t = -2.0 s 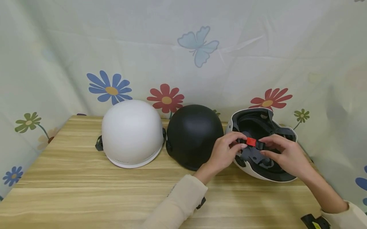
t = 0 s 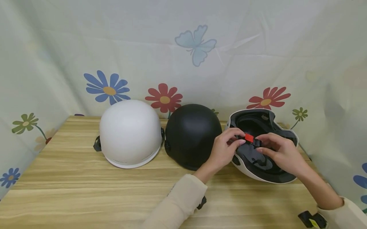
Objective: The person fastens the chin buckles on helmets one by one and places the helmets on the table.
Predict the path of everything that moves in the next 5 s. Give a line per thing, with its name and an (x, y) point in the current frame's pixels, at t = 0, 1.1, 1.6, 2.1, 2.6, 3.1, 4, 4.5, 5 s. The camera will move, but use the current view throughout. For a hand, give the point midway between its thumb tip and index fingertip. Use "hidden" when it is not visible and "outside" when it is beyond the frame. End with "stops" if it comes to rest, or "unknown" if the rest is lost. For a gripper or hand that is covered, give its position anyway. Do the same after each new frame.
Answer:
white helmet: (263, 146) (260, 144) (262, 144) (261, 145) (262, 143) (262, 143) (258, 139) stops
left hand: (239, 138) (233, 147) (229, 150) (227, 151) (227, 153) stops
right hand: (251, 145) (257, 148) (257, 163) (255, 170) (252, 166) (252, 168) (259, 153) (272, 136) (276, 134)

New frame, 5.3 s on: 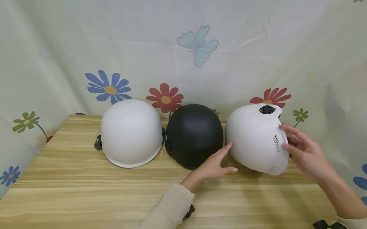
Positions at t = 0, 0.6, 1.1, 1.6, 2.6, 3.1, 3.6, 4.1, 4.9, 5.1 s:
white helmet: (257, 139) (255, 141) (263, 141) (267, 137) (269, 143) (264, 145) (261, 147) (258, 144) (254, 138) (254, 138)
right hand: (273, 135) (269, 142) (279, 142) (293, 141) (290, 145) (284, 153) (277, 159) (272, 158) (268, 151) (268, 151)

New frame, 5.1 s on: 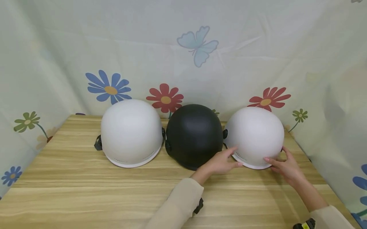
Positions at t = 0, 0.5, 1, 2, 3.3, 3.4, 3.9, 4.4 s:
left hand: (235, 154) (230, 160) (223, 163) (182, 162) (164, 146) stops
right hand: (268, 151) (267, 147) (255, 151) (248, 156) (235, 157) (233, 157) (224, 152) (217, 146)

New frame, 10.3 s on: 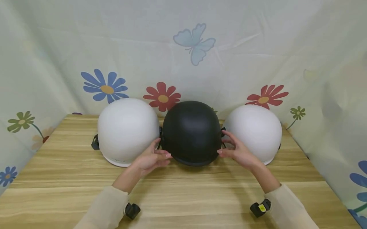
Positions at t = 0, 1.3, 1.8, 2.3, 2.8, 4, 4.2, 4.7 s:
black helmet: (192, 133) (191, 132) (195, 133) (197, 131) (195, 128) (201, 129) (202, 129) (204, 128)
left hand: (161, 146) (163, 142) (167, 137) (170, 133) (170, 125) (178, 128) stops
right hand: (216, 139) (215, 139) (219, 137) (216, 128) (216, 129) (217, 127) stops

